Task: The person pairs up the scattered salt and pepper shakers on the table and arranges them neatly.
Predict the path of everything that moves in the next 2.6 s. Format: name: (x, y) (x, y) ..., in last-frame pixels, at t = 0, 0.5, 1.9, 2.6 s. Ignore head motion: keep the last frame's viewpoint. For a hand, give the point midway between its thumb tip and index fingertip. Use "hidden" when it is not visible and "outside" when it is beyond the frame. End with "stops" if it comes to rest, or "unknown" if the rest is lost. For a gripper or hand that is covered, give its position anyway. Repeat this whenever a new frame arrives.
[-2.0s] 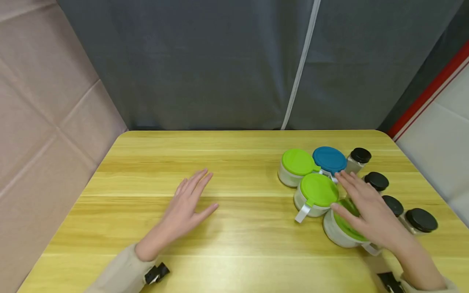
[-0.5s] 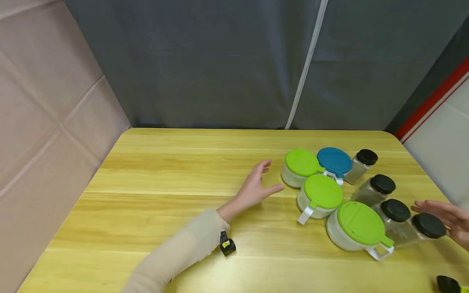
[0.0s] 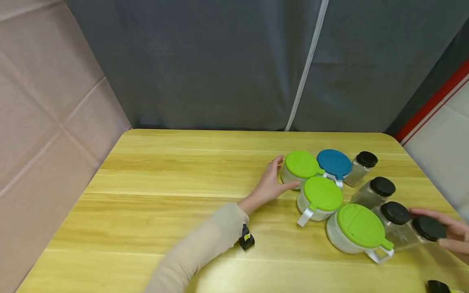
white seasoning pot with green lid: (300, 169) (301, 168) (300, 169) (273, 165)
glass shaker with black cap: (418, 233) (418, 232) (417, 228) (425, 219)
left hand: (291, 169) (298, 163) (300, 165) (273, 160)
right hand: (426, 226) (427, 230) (424, 224) (434, 210)

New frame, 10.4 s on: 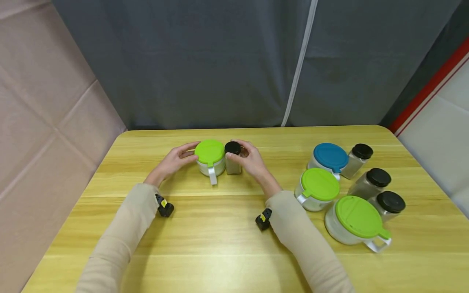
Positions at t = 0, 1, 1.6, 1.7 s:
left hand: (197, 149) (195, 139) (201, 139) (203, 139)
right hand: (229, 147) (239, 137) (256, 129) (258, 128)

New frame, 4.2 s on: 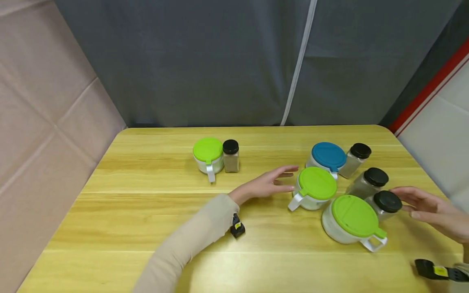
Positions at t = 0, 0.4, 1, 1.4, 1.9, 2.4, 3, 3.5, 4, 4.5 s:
white seasoning pot with green lid: (314, 189) (314, 188) (315, 188) (312, 190) (311, 193) (311, 194) (307, 194) (291, 188) (270, 175) (261, 166)
glass shaker with black cap: (382, 206) (382, 206) (382, 206) (382, 206) (382, 206) (382, 207) (383, 207) (394, 207) (420, 194) (416, 174)
left hand: (297, 178) (305, 178) (313, 176) (309, 180) (310, 187) (313, 189) (308, 189) (290, 182) (268, 170) (258, 160)
right hand: (401, 202) (401, 202) (398, 201) (396, 201) (391, 201) (388, 202) (390, 202) (405, 196) (436, 180) (434, 157)

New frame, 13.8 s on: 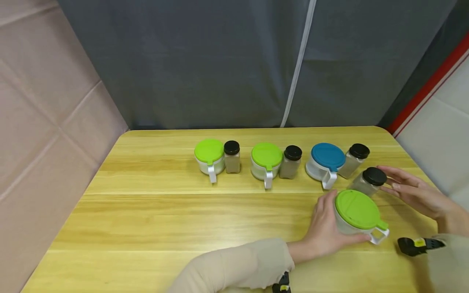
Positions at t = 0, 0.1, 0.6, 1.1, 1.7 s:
right hand: (389, 177) (388, 178) (383, 178) (379, 177) (375, 177)

